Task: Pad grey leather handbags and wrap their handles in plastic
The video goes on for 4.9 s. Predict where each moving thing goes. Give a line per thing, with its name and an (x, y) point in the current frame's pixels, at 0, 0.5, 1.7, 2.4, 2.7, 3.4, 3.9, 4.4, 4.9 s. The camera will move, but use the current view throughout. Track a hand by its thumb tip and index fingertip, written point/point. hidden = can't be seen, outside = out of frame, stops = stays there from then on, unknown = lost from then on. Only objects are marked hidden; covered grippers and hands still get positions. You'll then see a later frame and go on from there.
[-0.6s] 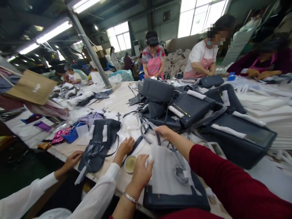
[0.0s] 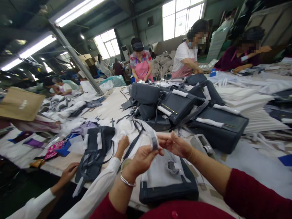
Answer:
grey strap in plastic sleeve: (153, 139) (198, 127) (135, 137) (147, 142) (149, 144) (139, 148) (149, 146) (144, 149) (142, 154)
left hand: (158, 152)/(163, 153) (148, 146)/(150, 141) (138, 146)/(141, 147) (147, 159)/(147, 157) (149, 163)/(150, 167) (142, 162)/(143, 169) (148, 166)/(147, 171) (144, 161)/(142, 166) (143, 164)/(142, 171)
right hand: (169, 134)/(155, 139) (205, 140)/(192, 134) (152, 156)/(151, 167) (152, 162)/(150, 163) (152, 163)/(152, 165) (147, 164)/(149, 169) (146, 159)/(153, 163) (148, 168)/(151, 171) (147, 167)/(153, 171)

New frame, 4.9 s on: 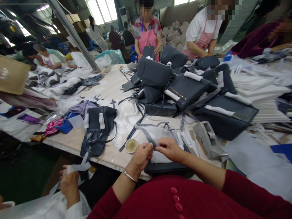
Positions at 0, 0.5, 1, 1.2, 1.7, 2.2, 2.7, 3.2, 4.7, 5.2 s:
grey strap in plastic sleeve: (148, 136) (154, 136) (149, 141) (150, 142) (154, 145) (151, 131) (156, 136) (159, 137) (159, 134) (160, 132)
left hand: (154, 145)/(151, 151) (158, 150)/(155, 156) (152, 147)/(148, 153) (153, 151)/(149, 159) (151, 151)/(149, 162) (148, 132)/(143, 136) (157, 146)/(155, 150) (160, 147)/(156, 151) (159, 134)/(157, 139) (157, 125)/(156, 126)
right hand: (156, 148)/(162, 152) (157, 143)/(162, 148) (155, 156)/(159, 159) (154, 150)/(159, 158) (155, 156)/(162, 160) (159, 140)/(154, 135) (160, 140)/(159, 142) (158, 139)/(164, 142) (159, 129)/(162, 133) unknown

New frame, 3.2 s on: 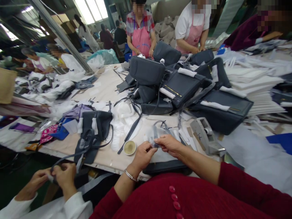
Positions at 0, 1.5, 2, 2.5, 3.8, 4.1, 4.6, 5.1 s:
grey strap in plastic sleeve: (155, 139) (156, 134) (157, 132) (157, 130) (158, 138) (157, 144) (157, 142) (156, 140)
left hand: (156, 148)/(153, 153) (155, 134)/(154, 140) (154, 125)/(152, 127) (152, 126)/(151, 126) (158, 145)/(157, 146) (157, 149)/(153, 148) (157, 147)/(156, 151) (155, 143)/(158, 150)
right hand: (154, 140)/(161, 143) (156, 130)/(159, 133) unknown

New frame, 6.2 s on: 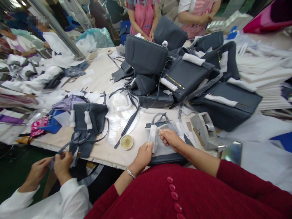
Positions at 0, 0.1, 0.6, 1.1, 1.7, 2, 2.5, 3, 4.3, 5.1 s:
white foam wrapping piece: (152, 135) (152, 135) (156, 134) (153, 134) (152, 135) (151, 135) (151, 135) (150, 137) (153, 142) (152, 144)
brown cardboard strip: hidden hidden hidden hidden hidden (198, 130) (188, 138) (183, 135) hidden (170, 159)
grey tape dispenser: (205, 131) (205, 131) (205, 131) (205, 131) (212, 133) (206, 127) stops
left hand: (152, 142)/(153, 150) (152, 142)/(153, 150) (157, 142)/(156, 150) (152, 143)/(151, 149) (153, 144)/(151, 149) (151, 144)/(151, 149) (153, 143)/(151, 149) (150, 143)/(152, 148) (154, 148)/(153, 151) (153, 148)/(152, 156)
right hand: (158, 132)/(161, 137) (159, 136)/(161, 140) (158, 143)/(160, 147) (196, 129)/(192, 125) (213, 112)/(211, 112) (213, 136)/(211, 131) (191, 145)/(194, 144) (188, 139)/(184, 139) unknown

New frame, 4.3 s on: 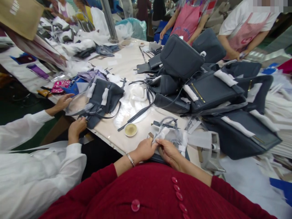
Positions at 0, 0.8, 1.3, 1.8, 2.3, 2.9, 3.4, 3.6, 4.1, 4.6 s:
brown cardboard strip: hidden (171, 157) (155, 135) (153, 133) (172, 127) (196, 118) hidden hidden hidden hidden
left hand: (158, 143)/(155, 145) (158, 142)/(153, 149) (158, 145)/(156, 147) (160, 144)/(157, 147) (161, 146)/(157, 148) (159, 144)/(154, 149) (160, 144)/(154, 150) (159, 145)/(154, 150) (160, 149)/(155, 152) (160, 149)/(157, 152)

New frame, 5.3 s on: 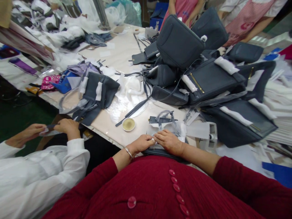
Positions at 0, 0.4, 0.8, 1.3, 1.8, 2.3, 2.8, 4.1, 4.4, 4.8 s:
grey leather handbag: (167, 140) (167, 140) (167, 140) (167, 140) (167, 140) (167, 140) (167, 140) (164, 143) (165, 143) (167, 130)
grey strap in plastic sleeve: hidden (166, 130) (169, 130) (168, 131) (160, 136) (155, 135) (156, 134) (162, 135) (162, 135) hidden
white foam wrapping piece: hidden (164, 135) (169, 137) (168, 137) (162, 141) (157, 139) (158, 137) (159, 136) (159, 136) hidden
left hand: (155, 142)/(153, 146) (156, 140)/(154, 143) (159, 139)/(156, 140) (159, 140)/(156, 141) stops
right hand: (158, 143)/(153, 141) (212, 137)/(212, 129) (218, 149)/(217, 151) (220, 166)/(219, 169) (163, 142)/(163, 149) (155, 138)/(158, 144) (157, 139)/(160, 143) (180, 138)/(182, 133) (179, 136)/(178, 137) (193, 130)/(179, 130)

